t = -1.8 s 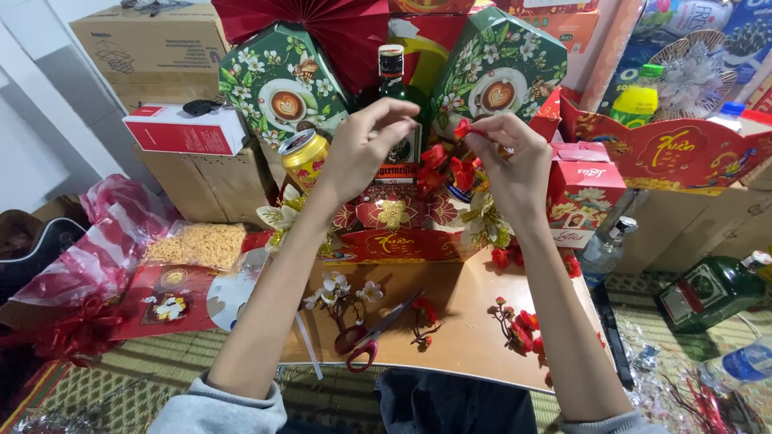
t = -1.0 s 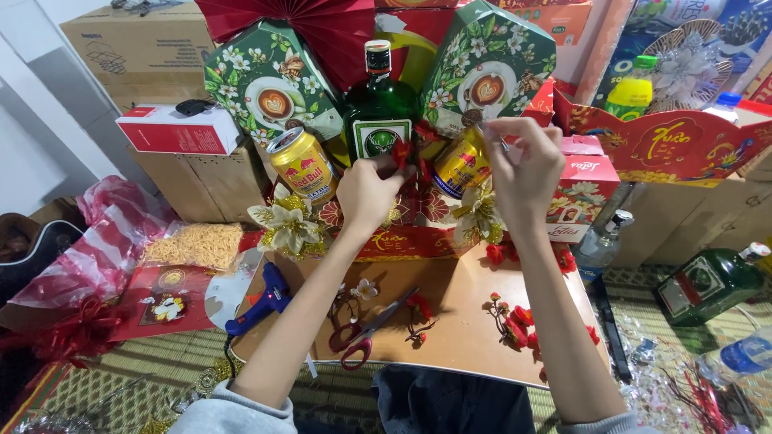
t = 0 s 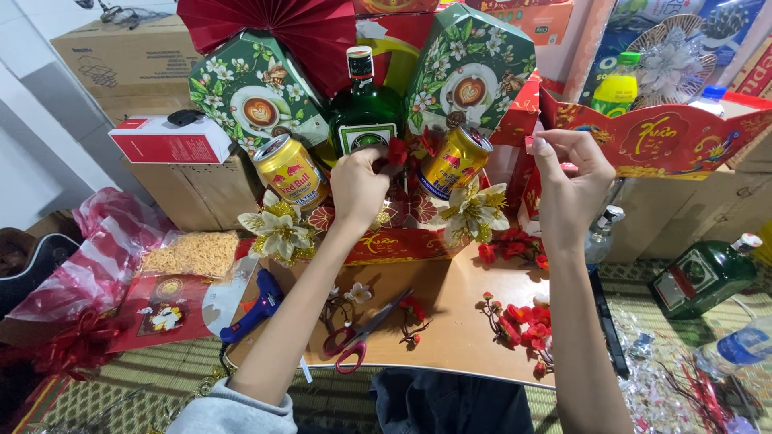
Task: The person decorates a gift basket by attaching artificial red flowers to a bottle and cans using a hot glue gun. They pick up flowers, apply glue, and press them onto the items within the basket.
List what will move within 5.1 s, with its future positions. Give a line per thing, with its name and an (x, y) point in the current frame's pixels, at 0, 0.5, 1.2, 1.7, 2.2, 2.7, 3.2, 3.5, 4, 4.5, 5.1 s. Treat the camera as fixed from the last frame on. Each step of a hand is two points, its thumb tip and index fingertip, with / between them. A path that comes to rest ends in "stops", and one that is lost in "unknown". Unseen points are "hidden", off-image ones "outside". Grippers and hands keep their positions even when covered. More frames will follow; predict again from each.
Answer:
red artificial flower sprig: (519, 247) (519, 247) (519, 247) (519, 247) (542, 246) (566, 267) (550, 192) (468, 91) (406, 72) (374, 74) (368, 62)
left hand: (391, 169)/(395, 163) (383, 173)/(382, 168) (396, 163)/(393, 158) (399, 164)/(394, 163) (397, 164)/(393, 163) (400, 161)/(394, 160) (401, 159)/(393, 158) (399, 160)/(393, 159) (388, 159)/(389, 153) stops
right hand: (539, 135)/(535, 129) (541, 143)/(536, 134) (638, 329)/(625, 320) (574, 315)/(573, 306) (530, 256)/(539, 250) (542, 248)/(545, 246) (562, 151)/(566, 147) (506, 110)/(492, 105) (424, 88)/(417, 65) (400, 79)/(407, 63) (399, 55)/(370, 47)

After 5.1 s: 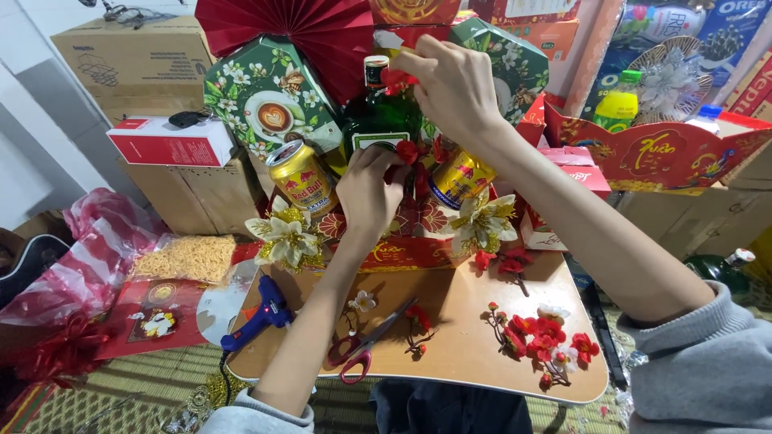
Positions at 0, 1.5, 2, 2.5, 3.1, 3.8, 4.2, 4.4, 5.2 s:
red artificial flower sprig: (401, 77) (401, 105) (392, 79) (402, 80) (406, 87) (424, 101) (432, 94) (423, 93) (415, 87)
left hand: (402, 169)/(401, 165) (404, 165)/(401, 163) (402, 166)/(401, 164) (404, 168)/(402, 164) (403, 167)/(401, 167) (400, 176)/(398, 172) (402, 179)/(398, 177) stops
right hand: (422, 70)/(395, 62) (394, 96)/(403, 67) (387, 64)/(412, 51) (412, 56)/(440, 49) (413, 88)/(434, 55) (437, 100)/(454, 90) (451, 91)/(461, 81) (441, 90)/(452, 86) (429, 81)/(437, 62)

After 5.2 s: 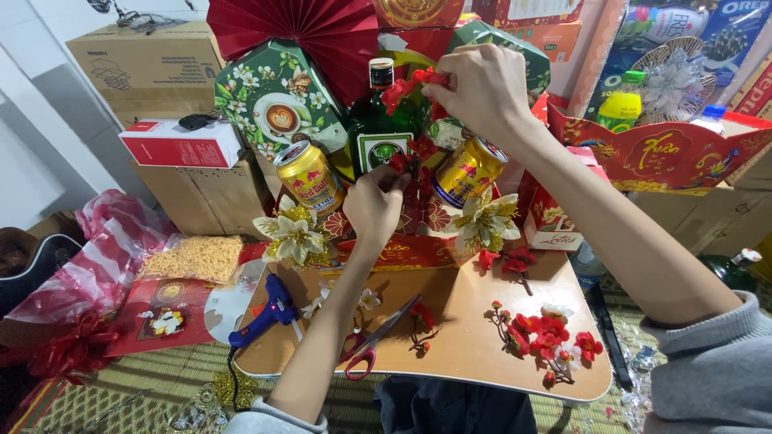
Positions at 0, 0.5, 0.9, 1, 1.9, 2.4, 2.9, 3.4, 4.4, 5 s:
red artificial flower sprig: (413, 159) (414, 159) (413, 160) (414, 160) (427, 164) (426, 164) (426, 164) (425, 174) stops
red artificial flower sprig: (416, 89) (415, 86) (412, 90) (414, 87) (457, 100) (450, 111) (447, 110) (478, 89) (441, 106) (442, 109)
left hand: (403, 177)/(400, 182) (404, 175)/(398, 182) (402, 176)/(398, 183) (401, 176)/(396, 183) (404, 180)/(409, 166) (409, 179)/(410, 182) (394, 166)/(405, 185) (388, 172)/(389, 161) (369, 240)/(396, 268) (369, 239)/(400, 270)
right hand: (430, 83)/(438, 65) (430, 86)/(444, 88) (428, 92)/(439, 85) (430, 88)/(441, 83) (467, 106)/(480, 87) (466, 116)/(474, 112) (463, 117)/(474, 113) (487, 97)/(499, 97) (452, 112)/(470, 103) (454, 117)/(470, 111)

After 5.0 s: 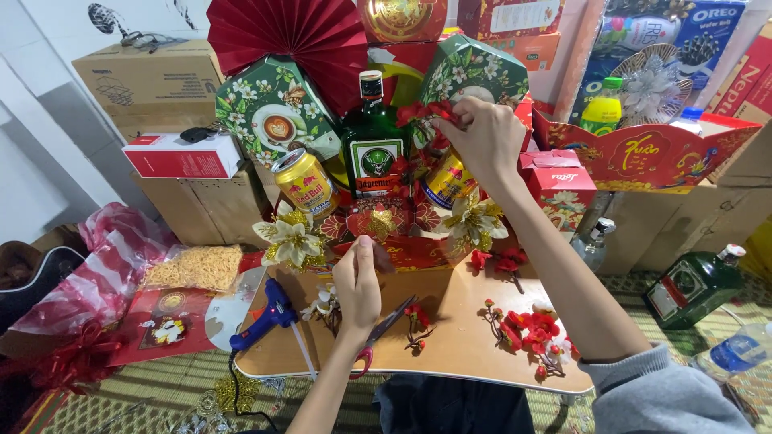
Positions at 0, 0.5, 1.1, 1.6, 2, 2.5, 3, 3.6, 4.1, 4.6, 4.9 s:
red artificial flower sprig: (410, 171) (410, 171) (410, 171) (410, 171) (410, 171) (410, 171) (410, 171) (419, 180) (427, 243) (426, 349) (437, 325)
red artificial flower sprig: (427, 115) (427, 113) (491, 124) (486, 277) (491, 293) (492, 308) stops
left hand: (359, 238)/(389, 267) (361, 239)/(391, 267) (397, 241)/(411, 250) (454, 244)/(459, 246) (465, 258)/(476, 251) (463, 199)/(478, 215) (373, 114)/(376, 132) (398, 181)/(401, 169) (411, 234)/(411, 232) (417, 333)/(417, 323) (310, 344)/(308, 335)
right hand: (438, 122)/(454, 116) (437, 120)/(452, 115) (500, 144)/(509, 152) (495, 286)/(514, 301) (507, 290)/(501, 286) (413, 332)/(398, 348) (316, 428)/(308, 421) (388, 428)/outside (455, 348)/(456, 326) (419, 350)/(426, 327) (434, 330)/(443, 323)

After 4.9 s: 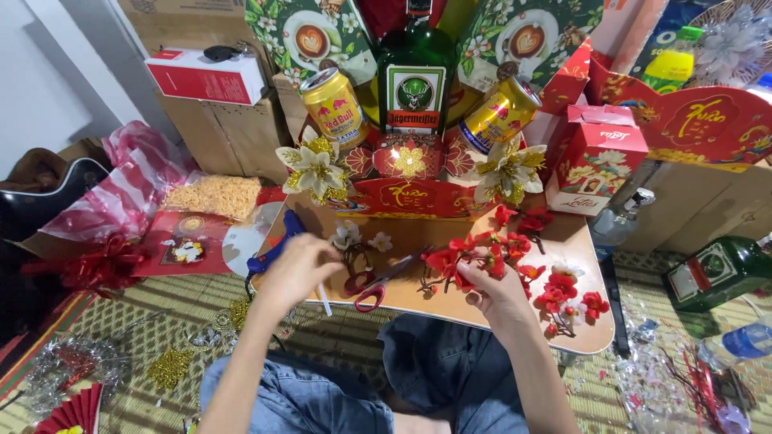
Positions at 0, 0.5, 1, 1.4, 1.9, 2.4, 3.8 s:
red artificial flower sprig: (464, 258) (465, 250) (475, 243) (472, 244) (489, 240) (496, 245) (492, 247)
blue hot glue gun: (285, 242) (287, 238) (195, 225) (161, 241) (382, 292) (407, 297) (402, 297)
left hand: (333, 265)/(331, 257) (275, 258)/(277, 234) (176, 246)/(177, 215) (185, 235)/(155, 222) (388, 306)/(377, 292) (416, 313)/(399, 319) (412, 312)/(397, 317)
right hand: (460, 264)/(469, 260) (474, 251)/(479, 256) (486, 253)/(477, 253) (485, 254)/(478, 255) (492, 248)/(502, 247) (497, 244)/(501, 250) (491, 246)/(496, 249)

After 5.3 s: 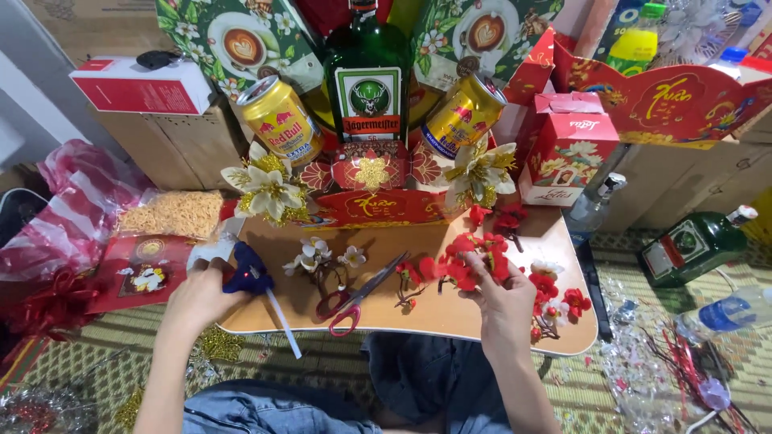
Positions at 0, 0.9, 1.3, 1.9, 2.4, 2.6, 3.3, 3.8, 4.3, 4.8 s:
red artificial flower sprig: (468, 258) (433, 161) (427, 125) (420, 93) (414, 98) (417, 102) stops
blue hot glue gun: (246, 274) (230, 279) stops
left hand: (249, 297)/(221, 278) (417, 183)/(416, 135) (409, 132)/(420, 107) (398, 100)/(406, 79) (400, 109)/(402, 96) (402, 113)/(405, 99) (406, 116)/(401, 103) (407, 123)/(402, 101) (406, 130)/(395, 93) (401, 126)/(390, 105)
right hand: (476, 259)/(473, 255) (435, 167)/(439, 153) (426, 125)/(430, 111) (444, 95)/(451, 51) (448, 100)/(440, 88) (447, 101)/(440, 89) (455, 87)/(449, 79) (430, 107)/(426, 83) (433, 111)/(431, 81) (438, 116)/(434, 68)

